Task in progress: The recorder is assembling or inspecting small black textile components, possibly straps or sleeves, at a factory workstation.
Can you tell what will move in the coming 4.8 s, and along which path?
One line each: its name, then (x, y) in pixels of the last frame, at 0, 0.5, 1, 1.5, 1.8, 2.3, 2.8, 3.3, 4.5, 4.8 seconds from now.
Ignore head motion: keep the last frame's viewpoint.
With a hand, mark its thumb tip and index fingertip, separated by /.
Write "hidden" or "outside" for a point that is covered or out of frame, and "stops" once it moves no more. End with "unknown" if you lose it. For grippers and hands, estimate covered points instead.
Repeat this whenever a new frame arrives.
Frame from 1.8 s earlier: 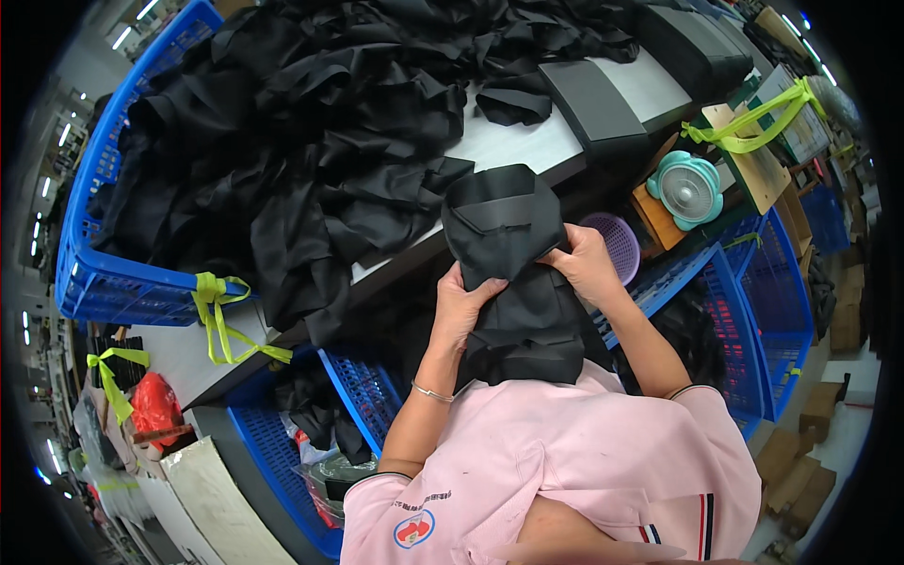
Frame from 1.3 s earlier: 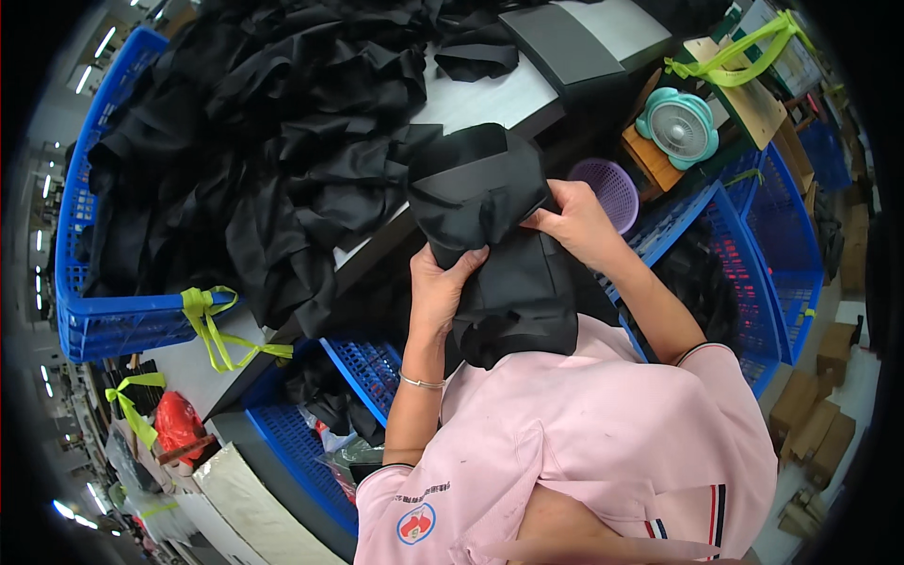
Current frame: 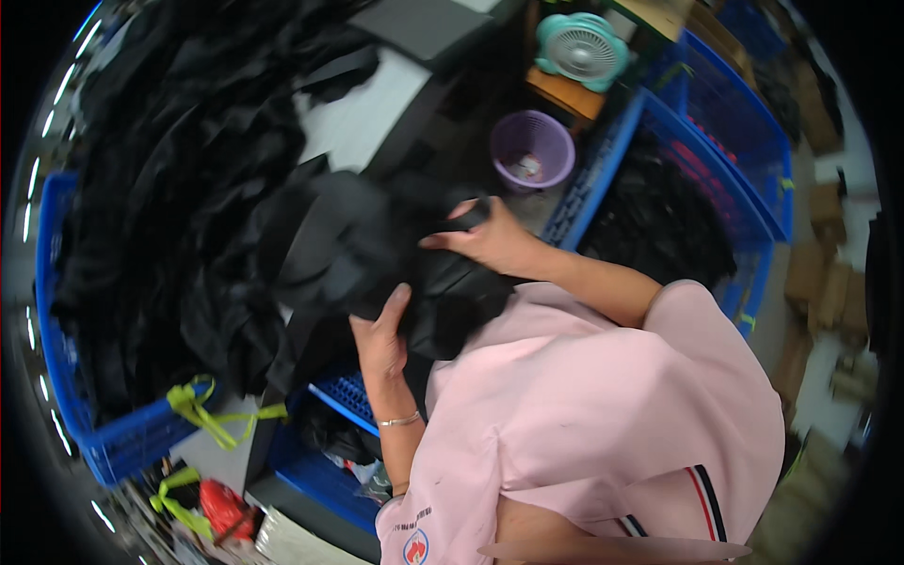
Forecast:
black fabric sleeve with strap: (381, 261) (337, 253) (646, 216) hidden hidden hidden hidden hidden hidden hidden
black fabric sleeve with strap: (339, 68) (339, 68) (339, 68) (339, 68) (339, 68) (338, 79) (367, 138) (402, 177) (492, 203) (488, 193)
left hand: (407, 287)/(383, 262) (343, 280)/(336, 263) (446, 263)/(436, 241) (464, 291)/(462, 277) (453, 294)/(451, 280) (425, 276)/(416, 258) (402, 161)/(396, 149) (469, 189)/(466, 176) (395, 199)/(398, 204) (380, 192)/(357, 190)
right hand: (424, 244)/(438, 228) (508, 275)/(491, 245) (658, 261)/(662, 261) (677, 330)/(686, 330) (528, 165)/(527, 151) (364, 71)/(359, 64) (429, 177)/(422, 163) (460, 167)/(443, 164) (423, 138)/(403, 127) (418, 131)/(398, 118)

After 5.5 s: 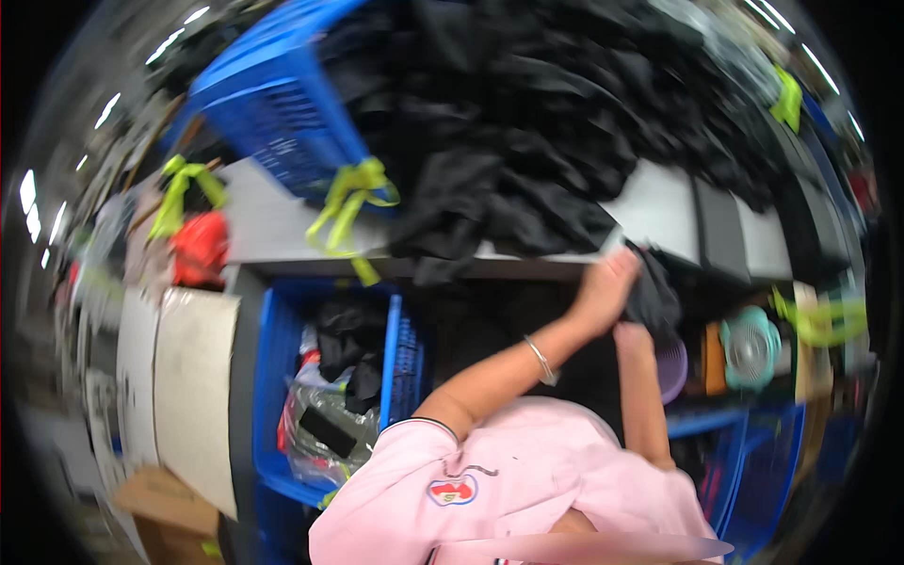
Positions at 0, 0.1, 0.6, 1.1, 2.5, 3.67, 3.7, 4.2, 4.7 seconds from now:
black fabric sleeve with strap: (650, 294) (656, 288) (611, 281) (613, 327) (518, 312) (602, 318) (598, 315) (643, 231) (670, 234)
left hand: (643, 265)/(636, 283) (642, 246)/(636, 263) (613, 212)/(612, 227) (626, 314)/(626, 316) (542, 242)/(552, 226) (566, 321)/(577, 310) (565, 321)/(573, 309) (624, 273)/(630, 273) (650, 257)/(651, 255)
right hand: (646, 278)/(642, 264) (622, 292)/(623, 275) (639, 357)/(651, 337) (639, 325)/(645, 304) (588, 310)/(583, 314) (659, 323)/(654, 312) (665, 329)/(659, 319) (721, 222)/(735, 206) (670, 302)/(701, 291)

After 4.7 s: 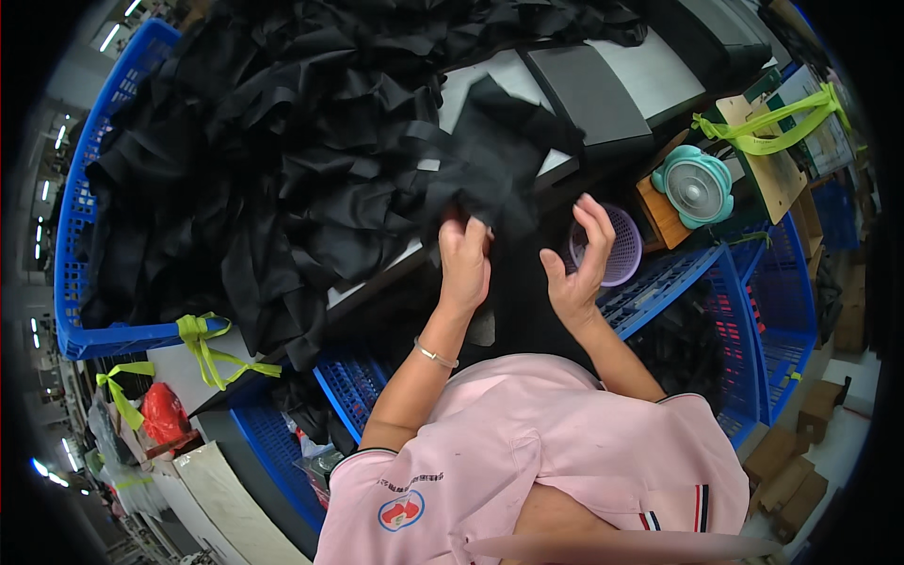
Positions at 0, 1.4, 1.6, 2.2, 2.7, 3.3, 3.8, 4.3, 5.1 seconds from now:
black fabric sleeve with strap: (497, 158) (524, 160) (494, 127) (505, 129) (494, 143) (511, 155) (511, 155) (511, 155) (536, 176)
flat black insert panel: (590, 95) (590, 95) (590, 95) (590, 95) (590, 95) (568, 226) (492, 267) (544, 262) (556, 283)
left hand: (484, 206)/(489, 197) (490, 186)/(498, 160) (443, 172)/(439, 145) (459, 168)/(463, 144) (492, 135)/(473, 94) (535, 228)/(526, 176) (500, 248)/(510, 239) (487, 207)/(479, 184) (535, 261)/(569, 230)
right hand: (538, 243)/(574, 206) (560, 166)/(539, 160) (541, 142)/(548, 141) (547, 165)/(547, 154) (574, 117)/(585, 103) (594, 206)/(595, 203) (550, 289)/(562, 276) (570, 287)/(557, 271) (545, 271)/(540, 253)

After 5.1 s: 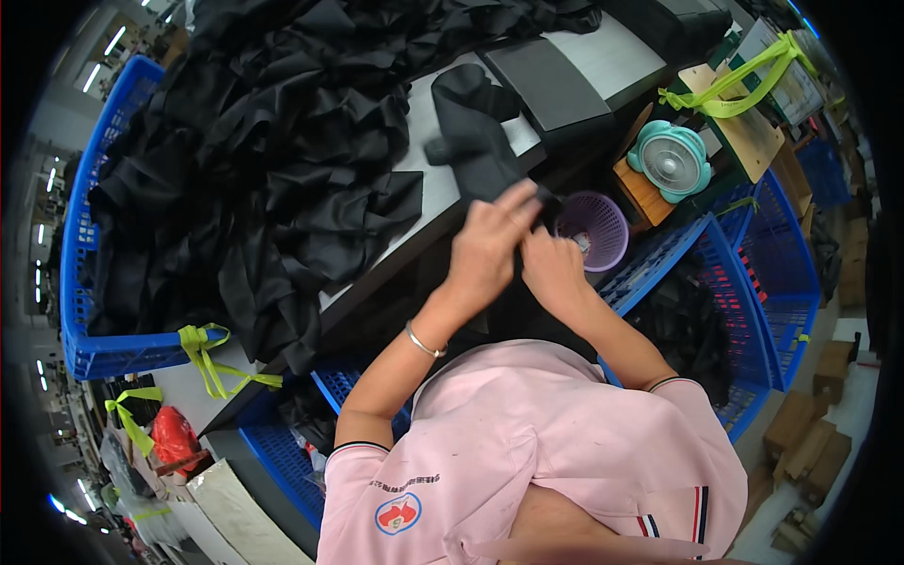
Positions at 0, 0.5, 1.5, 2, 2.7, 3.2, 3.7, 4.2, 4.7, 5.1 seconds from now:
black fabric sleeve with strap: (480, 148) (479, 171) (477, 196) (468, 204) (493, 205) (485, 211) (490, 215) (484, 218) (472, 223) (473, 223)
flat black insert panel: (534, 261) (514, 248) hidden hidden hidden hidden hidden hidden hidden hidden
left hand: (507, 239)/(534, 204) (465, 249)/(430, 199) (493, 252)/(478, 200) (484, 261)/(480, 209) (480, 276)/(485, 227) (478, 280)/(449, 241) (469, 282)/(455, 236) (470, 290)/(466, 247) (473, 292)/(471, 249) (478, 295)/(475, 240)
right hand: (523, 252)/(516, 235) (513, 178)/(504, 158) (508, 179)/(495, 171) (496, 185)/(485, 183) (520, 190)/(502, 182) (519, 207)/(500, 196) (530, 213)/(506, 197) (533, 221)/(504, 203) stops

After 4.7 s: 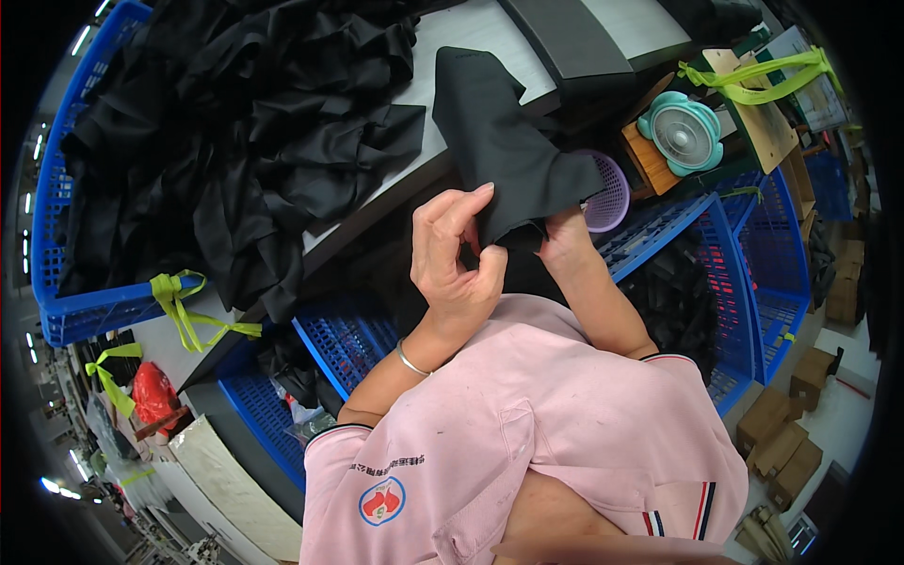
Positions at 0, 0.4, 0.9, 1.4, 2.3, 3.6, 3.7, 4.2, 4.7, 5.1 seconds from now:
black fabric sleeve with strap: (506, 150) (507, 149) (526, 112) (503, 99) (482, 73) (470, 76) (470, 64) (483, 146) (498, 217) (500, 243)
left hand: (478, 240)/(484, 190) (483, 243)/(488, 180) (476, 219)/(468, 161) (444, 178)/(454, 167) (482, 146)/(491, 159) (520, 141)/(530, 138) (516, 129)/(523, 112) (459, 161)/(442, 142) (452, 241)/(443, 209) (451, 268)/(448, 254)
right hand: (543, 166)/(509, 148) (543, 168)/(510, 146) (528, 136)/(528, 114) (482, 152)/(479, 141) (464, 130)/(464, 121) (476, 132)/(477, 120) (474, 140)/(470, 128) (496, 242)/(479, 225) (564, 218)/(549, 201) (556, 244)/(543, 245)

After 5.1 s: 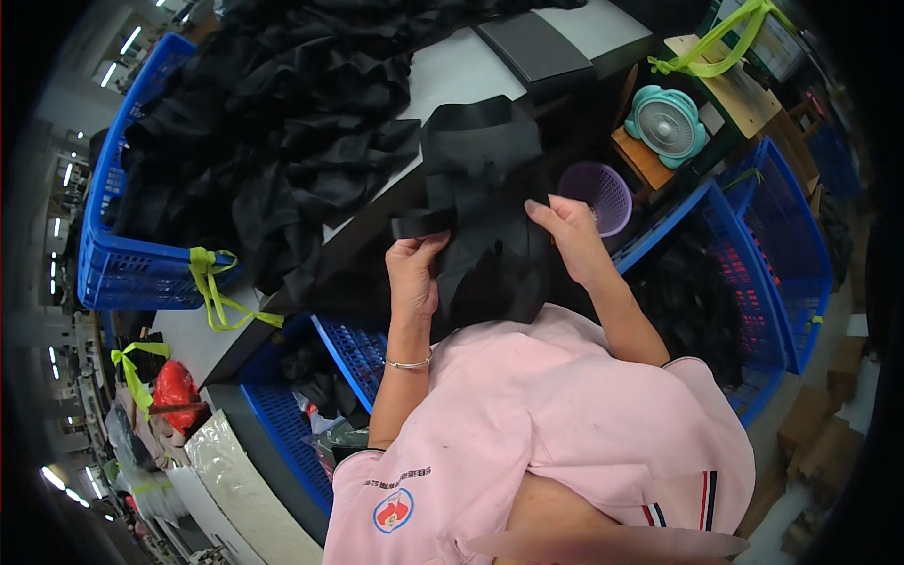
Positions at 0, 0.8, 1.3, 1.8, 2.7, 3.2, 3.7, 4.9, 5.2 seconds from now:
black fabric sleeve with strap: (483, 212) (463, 199) (424, 173) (479, 163) (708, 325) hidden hidden hidden hidden
black fabric sleeve with strap: hidden hidden hidden hidden hidden hidden hidden (439, 4) (447, 104)
left hand: (444, 238)/(441, 227) (430, 198)/(445, 186) (412, 182)/(410, 174) (455, 187)/(450, 174) (535, 296)/(544, 272) (485, 279)/(483, 261) (470, 259)/(479, 250) (475, 249)/(483, 236) (459, 148)/(418, 122)
right hand: (530, 205)/(521, 211) (474, 183)/(464, 181) (489, 192)/(492, 157) (571, 185)/(575, 182) (703, 347)/(705, 348) (664, 313)/(675, 308) (483, 38)/(479, 30) outside (478, 117)/(470, 111)

